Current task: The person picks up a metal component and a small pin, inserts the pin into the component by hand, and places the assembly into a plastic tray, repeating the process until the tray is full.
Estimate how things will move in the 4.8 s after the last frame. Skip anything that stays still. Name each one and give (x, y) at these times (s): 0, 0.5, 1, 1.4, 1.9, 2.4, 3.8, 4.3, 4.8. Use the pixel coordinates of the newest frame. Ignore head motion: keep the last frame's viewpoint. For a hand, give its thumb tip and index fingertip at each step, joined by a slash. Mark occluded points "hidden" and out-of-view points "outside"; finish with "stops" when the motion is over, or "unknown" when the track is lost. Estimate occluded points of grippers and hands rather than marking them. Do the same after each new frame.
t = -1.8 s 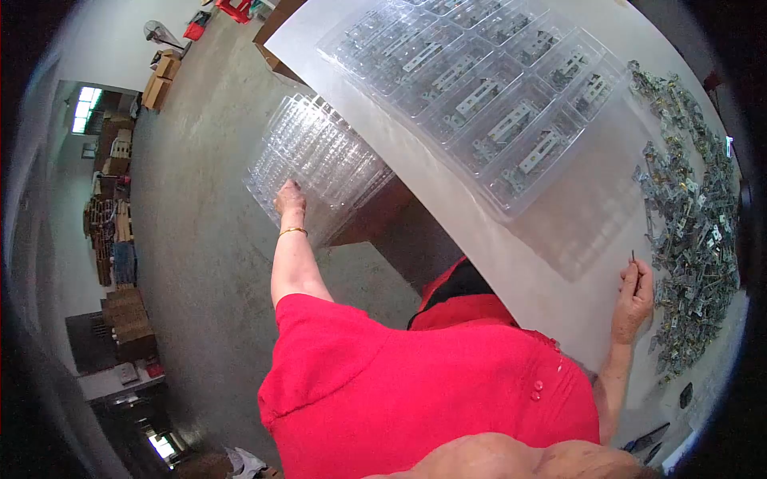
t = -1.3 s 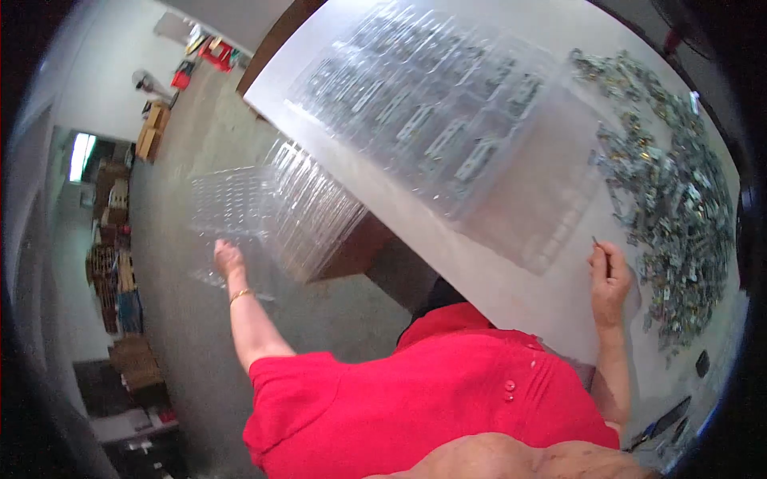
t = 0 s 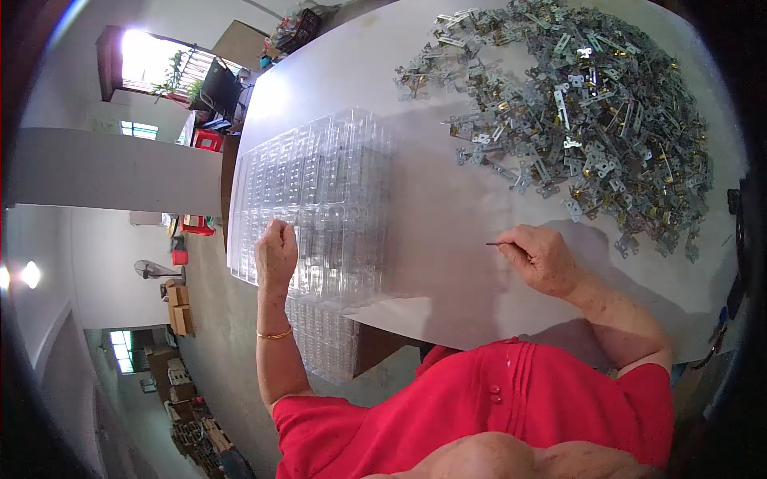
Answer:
small dark metal pin: (493, 244) (493, 244) (492, 244) (492, 244) (490, 243) (490, 242) (506, 267) (508, 266) (511, 254)
slotted silver metal hinge bracket: (499, 171) (499, 171) (499, 171) (499, 171) (499, 171) (499, 171) (499, 171) (497, 168) (463, 186)
left hand: (287, 226)/(286, 232) (290, 224)/(290, 230) (293, 222)/(291, 228) (267, 229)/(268, 236) (230, 264)/(232, 264) (234, 259)/(244, 258) (496, 195)/(499, 187) (518, 192)/(511, 184) (448, 189)/(449, 189)
right hand: (508, 249)/(509, 244) (506, 249)/(508, 244) (506, 249)/(508, 244) (504, 248)/(504, 244) (501, 248)/(501, 244) (502, 247)/(500, 241) (519, 277)/(516, 269) (521, 276)/(521, 268) (523, 265)/(521, 261)

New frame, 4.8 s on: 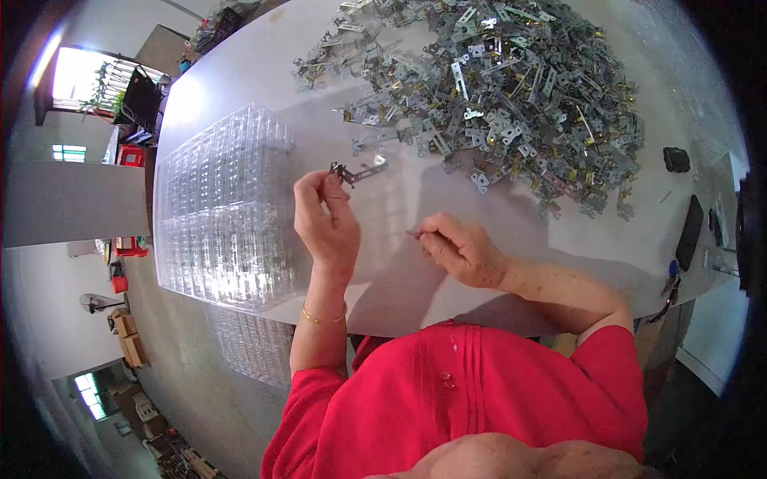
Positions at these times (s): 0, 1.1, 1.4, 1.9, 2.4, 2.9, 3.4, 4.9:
small dark metal pin: (412, 234) (421, 214) (431, 197) (395, 223) (427, 186) (428, 186) (426, 187) (435, 191)
slotted silver metal hinge bracket: (358, 171) (413, 190) (425, 183) (415, 190) (410, 203) (407, 202) (426, 193) (427, 195)
left hand: (333, 176)/(335, 175) (372, 166)/(384, 165) (371, 164)/(389, 150) (392, 172)/(413, 168) (400, 179)/(422, 180) (401, 177)/(424, 178) (420, 192)/(429, 171) (416, 200)/(426, 194)
right hand: (427, 244)/(424, 240) (427, 217)/(422, 209) (435, 198)/(430, 191) (415, 226)/(406, 215) (433, 197)/(434, 193) (436, 199)/(437, 193) (439, 200)/(440, 181) (446, 196)/(447, 192)

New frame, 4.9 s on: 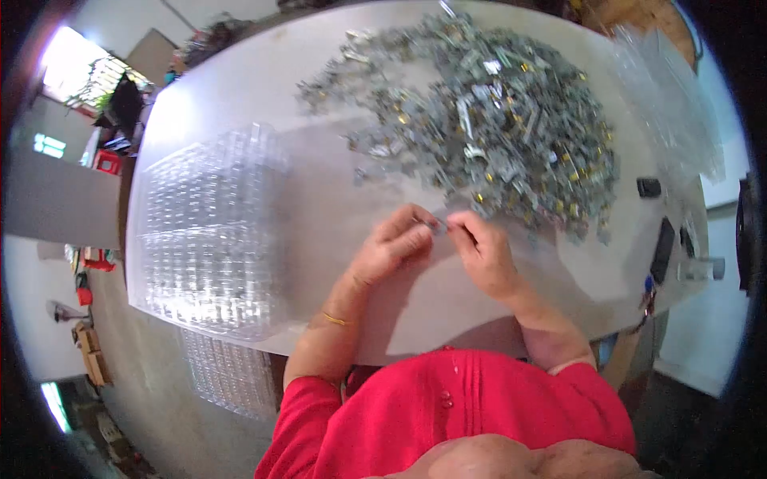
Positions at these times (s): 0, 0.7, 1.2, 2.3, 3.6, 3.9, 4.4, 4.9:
small dark metal pin: (442, 222) (452, 214) hidden (443, 220) (457, 209) (445, 217) (448, 222) (441, 227)
slotted silver metal hinge bracket: (428, 226) (444, 243) (419, 255) (424, 227) (421, 228) (421, 228) (431, 231) (432, 245)
left hand: (428, 229)/(433, 225) (442, 252)/(446, 206) (425, 227)/(440, 207) (421, 218)/(434, 229) (423, 217)/(433, 230) (422, 215)/(433, 228) (431, 232)/(435, 239) (443, 257)/(443, 246)
right hand: (453, 227)/(453, 223) (455, 227)/(450, 225) (441, 251)/(439, 245) (452, 232)/(451, 228) (462, 223)/(460, 218) (453, 228)/(452, 223) (455, 228)/(452, 222) (452, 235)/(448, 227)

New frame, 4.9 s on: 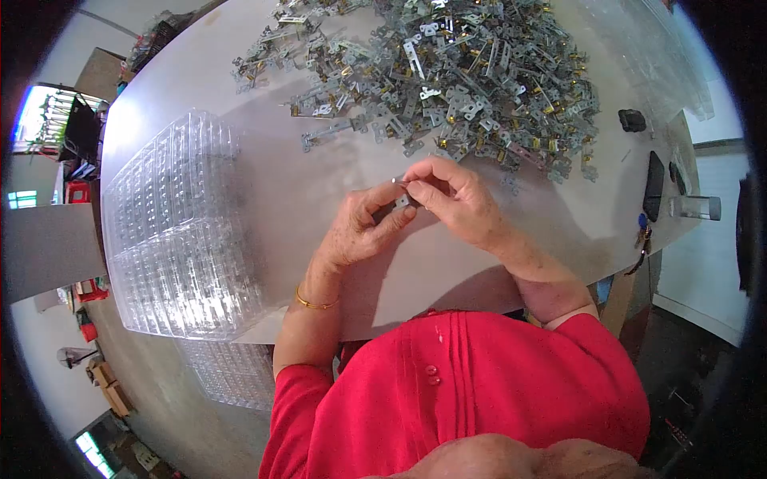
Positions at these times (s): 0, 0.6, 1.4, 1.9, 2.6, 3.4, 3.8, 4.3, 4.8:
small dark metal pin: (401, 182) (408, 169) (405, 176) (407, 179) (407, 182) (429, 151) (418, 167) (354, 245) (321, 281)
slotted silver metal hinge bracket: (394, 204) (396, 192) (390, 175) (396, 181) (390, 177) (402, 181) (361, 180) (98, 295) (113, 286)
left hand: (409, 215)/(409, 202) (409, 200)/(408, 181) (399, 197)/(394, 156) (401, 201)/(401, 161) (395, 192)/(398, 159) (404, 205)/(396, 180) (359, 225)/(343, 202) (104, 306)/(100, 302) (115, 298)/(113, 295)
right hand: (415, 189)/(409, 180) (423, 173)/(417, 165) (418, 186)/(417, 179) (417, 189)/(423, 184) (423, 187)/(423, 182) (437, 159)/(429, 157) (429, 175)/(421, 170) (365, 248)/(363, 244) (335, 279)/(331, 276)

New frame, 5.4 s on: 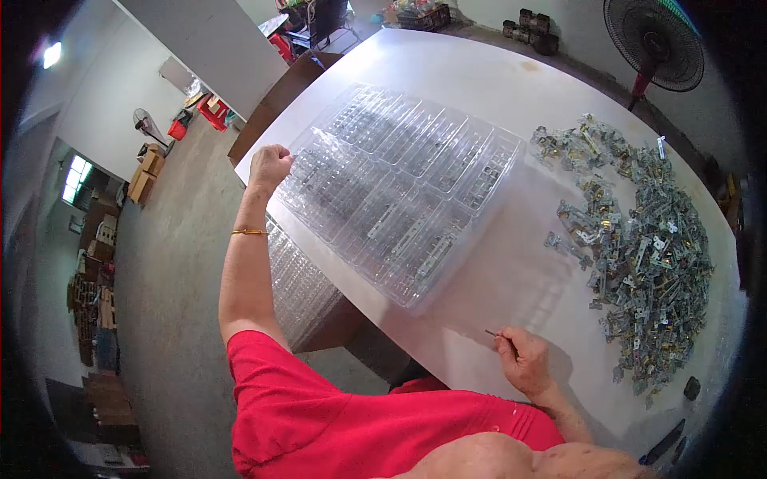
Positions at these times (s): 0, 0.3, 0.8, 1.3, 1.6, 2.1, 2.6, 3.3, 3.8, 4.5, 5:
small dark metal pin: (491, 333) (492, 334) (498, 363) (502, 364) (523, 354) (604, 295) (593, 296) (599, 303) (594, 300) (593, 304) (589, 310)
slotted silver metal hinge bracket: (567, 248) (567, 248) (567, 248) (566, 248) (570, 256) (570, 284) (570, 289) (566, 308) (568, 291) (573, 301) (566, 319)
left hand: (290, 159)/(287, 157) (299, 150)/(299, 145) (557, 295)/(566, 291) (572, 260)/(575, 251) (571, 263)/(572, 259) (584, 274)/(583, 287) (581, 282)/(579, 293) (577, 312)/(578, 306) (581, 282)/(579, 294) (582, 299)/(577, 302) (576, 328)/(569, 325)
right hand: (499, 341)/(502, 337) (501, 341)/(503, 337) (508, 370)/(508, 364) (511, 372)/(511, 367) (527, 363)/(528, 356) (605, 309)/(603, 305) (594, 308)/(592, 307) (600, 312)/(602, 308) (594, 313)/(594, 310) (595, 315)/(593, 311) (590, 319)/(585, 317)

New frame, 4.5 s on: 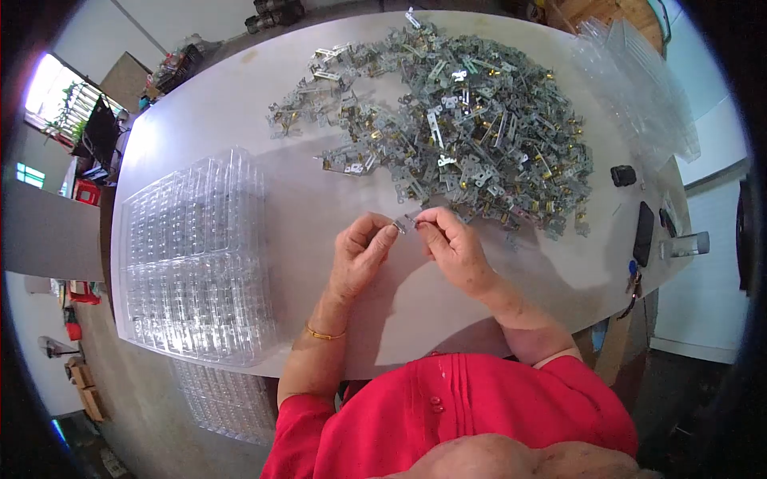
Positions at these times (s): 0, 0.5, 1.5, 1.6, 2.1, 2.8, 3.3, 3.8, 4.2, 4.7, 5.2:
small dark metal pin: (411, 219) (416, 225) (440, 201) (433, 206) (410, 223) (411, 222) (429, 210) (413, 219) (413, 222) (413, 227) (418, 218)
slotted silver metal hinge bracket: (394, 230) (402, 252) (401, 221) (393, 223) (389, 230) (403, 230) (412, 239) (390, 233) (402, 232) (406, 246) (405, 241)
left hand: (393, 227)/(394, 231) (413, 253)/(407, 255) (383, 228)/(398, 199) (385, 228)/(400, 202) (387, 224)/(395, 236) (403, 232)/(396, 240) (410, 241)/(403, 249) (388, 224)/(391, 242) (398, 233)/(396, 244) (412, 253)/(407, 250) (407, 248)/(407, 237)
right hand: (421, 228)/(418, 224) (423, 233)/(419, 234) (447, 209)/(435, 206) (440, 215)/(428, 212) (418, 236)/(415, 233) (420, 236)/(421, 225) (432, 220)/(433, 214) (419, 231)/(420, 226) (423, 229)/(422, 223) (420, 234)/(412, 230) (424, 225)/(416, 221)

